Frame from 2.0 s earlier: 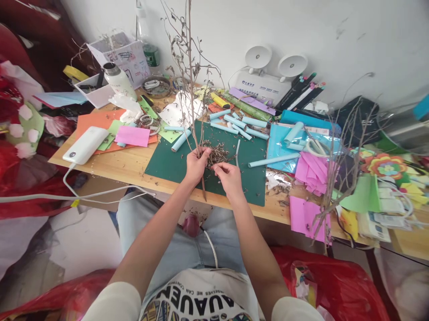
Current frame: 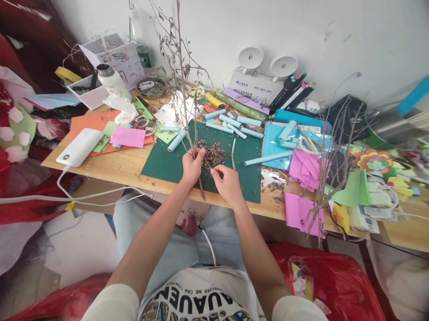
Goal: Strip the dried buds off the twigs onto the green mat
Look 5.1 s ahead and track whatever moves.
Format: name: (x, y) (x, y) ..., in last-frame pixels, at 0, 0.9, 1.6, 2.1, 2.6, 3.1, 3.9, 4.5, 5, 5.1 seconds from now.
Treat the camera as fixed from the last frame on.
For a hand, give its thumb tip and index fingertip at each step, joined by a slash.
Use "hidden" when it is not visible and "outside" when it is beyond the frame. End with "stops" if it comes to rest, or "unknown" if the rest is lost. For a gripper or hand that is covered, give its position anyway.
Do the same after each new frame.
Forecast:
dried branching twig with buds: (184, 100) (188, 98) (191, 99) (184, 98) (194, 98) (194, 96) (202, 101) (203, 103) stops
left hand: (205, 149)/(202, 157) (205, 148)/(205, 156) (205, 148)/(205, 157) (202, 146)/(204, 155) (209, 155)/(210, 163) (190, 156)/(206, 161) (201, 163)/(197, 166) (199, 164)/(196, 168) (201, 157)/(198, 162) (201, 156)/(198, 160)
right hand: (212, 170)/(214, 179) (215, 169)/(212, 172) (223, 165)/(221, 167) (222, 151)/(220, 148) (211, 169)/(209, 170) (251, 215)/(251, 220) (210, 158)/(210, 155) (221, 130)/(217, 141) (215, 139)/(215, 144) (213, 139)/(214, 144)

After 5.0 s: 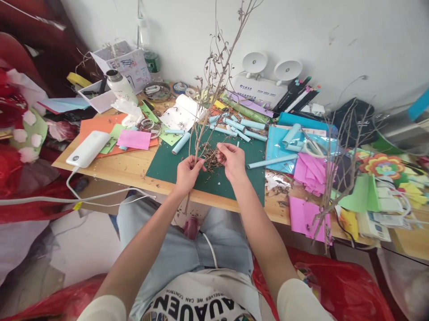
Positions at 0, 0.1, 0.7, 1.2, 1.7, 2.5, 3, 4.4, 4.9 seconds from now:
dried branching twig with buds: (210, 105) (211, 105) (207, 105) (214, 104) (206, 101) (192, 100) (201, 103) (202, 106) (206, 109)
left hand: (205, 160)/(202, 164) (205, 159)/(202, 163) (204, 157)/(202, 161) (205, 160)/(203, 164) (201, 161)/(199, 166) (190, 166)/(187, 171) (193, 168)/(190, 172) (194, 168)/(192, 173) (195, 170)/(194, 174)
right hand: (219, 142)/(219, 147) (217, 142)/(218, 147) (205, 154)/(205, 157) (234, 129)/(229, 136) (230, 135)/(228, 143) (227, 145)/(220, 144) (219, 144)/(216, 150) (230, 142)/(225, 142) (219, 149)/(216, 148)

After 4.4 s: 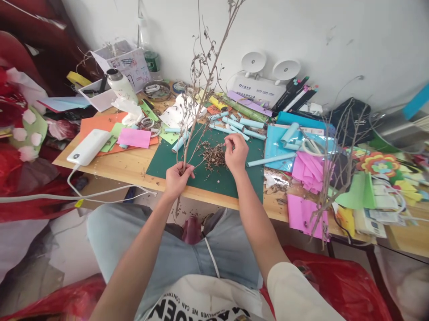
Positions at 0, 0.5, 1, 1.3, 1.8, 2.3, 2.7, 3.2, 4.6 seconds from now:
dried branching twig with buds: (202, 105) (206, 108) (204, 107) (207, 105) (206, 104) (202, 103) (199, 103) (203, 103) (208, 112)
right hand: (229, 140)/(224, 141) (219, 148)/(215, 147) (219, 148)/(216, 151) (219, 146)/(215, 149) (219, 146)/(215, 149) (220, 147)/(217, 143) (224, 145)/(220, 148) (218, 147)/(215, 149) (219, 139)/(216, 136)

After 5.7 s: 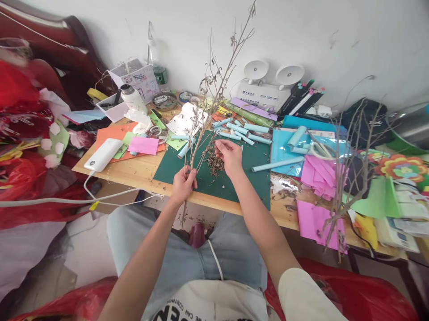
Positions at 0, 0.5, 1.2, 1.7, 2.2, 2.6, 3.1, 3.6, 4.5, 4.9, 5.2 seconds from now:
dried branching twig with buds: (209, 116) (208, 113) (218, 120) (216, 121) (218, 122) (222, 125) (223, 125) (222, 124) (221, 125) (216, 120) (211, 120)
right hand: (217, 142)/(215, 143) (213, 152)/(213, 155) (222, 144)/(223, 143) (213, 150)/(212, 150) (228, 137)/(225, 140) (223, 141)/(224, 144) (215, 146)/(218, 148) (226, 138)/(224, 142) (220, 142)/(217, 146) (223, 143)/(219, 146) (231, 141)/(224, 145)

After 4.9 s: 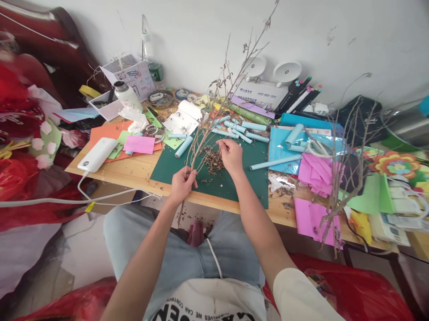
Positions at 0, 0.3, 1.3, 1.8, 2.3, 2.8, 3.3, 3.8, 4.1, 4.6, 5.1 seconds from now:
dried branching twig with buds: (213, 119) (208, 118) (202, 117) (207, 115) (209, 116) (208, 115) (217, 122) stops
right hand: (221, 141)/(216, 144) (229, 140)/(221, 144) (202, 200)/(199, 187) (229, 133)/(228, 124) (233, 135)/(231, 138) (226, 141)/(227, 142) (230, 140)/(225, 138) (229, 141)/(225, 142) (234, 138)/(230, 141) (225, 139)/(226, 134) (233, 136)/(229, 140)

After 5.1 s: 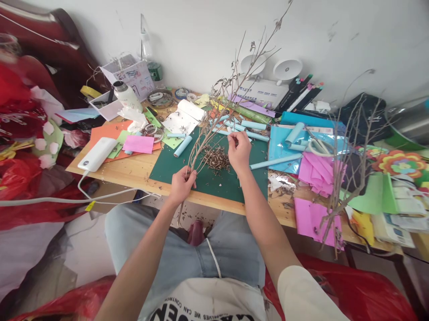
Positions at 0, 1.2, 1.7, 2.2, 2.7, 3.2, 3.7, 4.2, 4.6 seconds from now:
dried branching twig with buds: (215, 119) (200, 125) (207, 131) (193, 132) (190, 132) (194, 132) (199, 131) (196, 131) (186, 133)
left hand: (197, 172)/(193, 179) (193, 164)/(183, 152) (201, 166)/(193, 156) (202, 166)/(192, 168) (201, 166)/(191, 169) (202, 169)/(192, 171) (203, 172)/(194, 172) (197, 173)/(187, 174) (183, 175)/(175, 175)
right hand: (231, 135)/(228, 139) (212, 145)/(210, 146) (207, 148)/(206, 147) (211, 145)/(212, 143) (206, 149)/(208, 152) (224, 135)/(223, 139) (229, 134)/(229, 140) (224, 138)/(224, 142) (217, 147)/(216, 150)

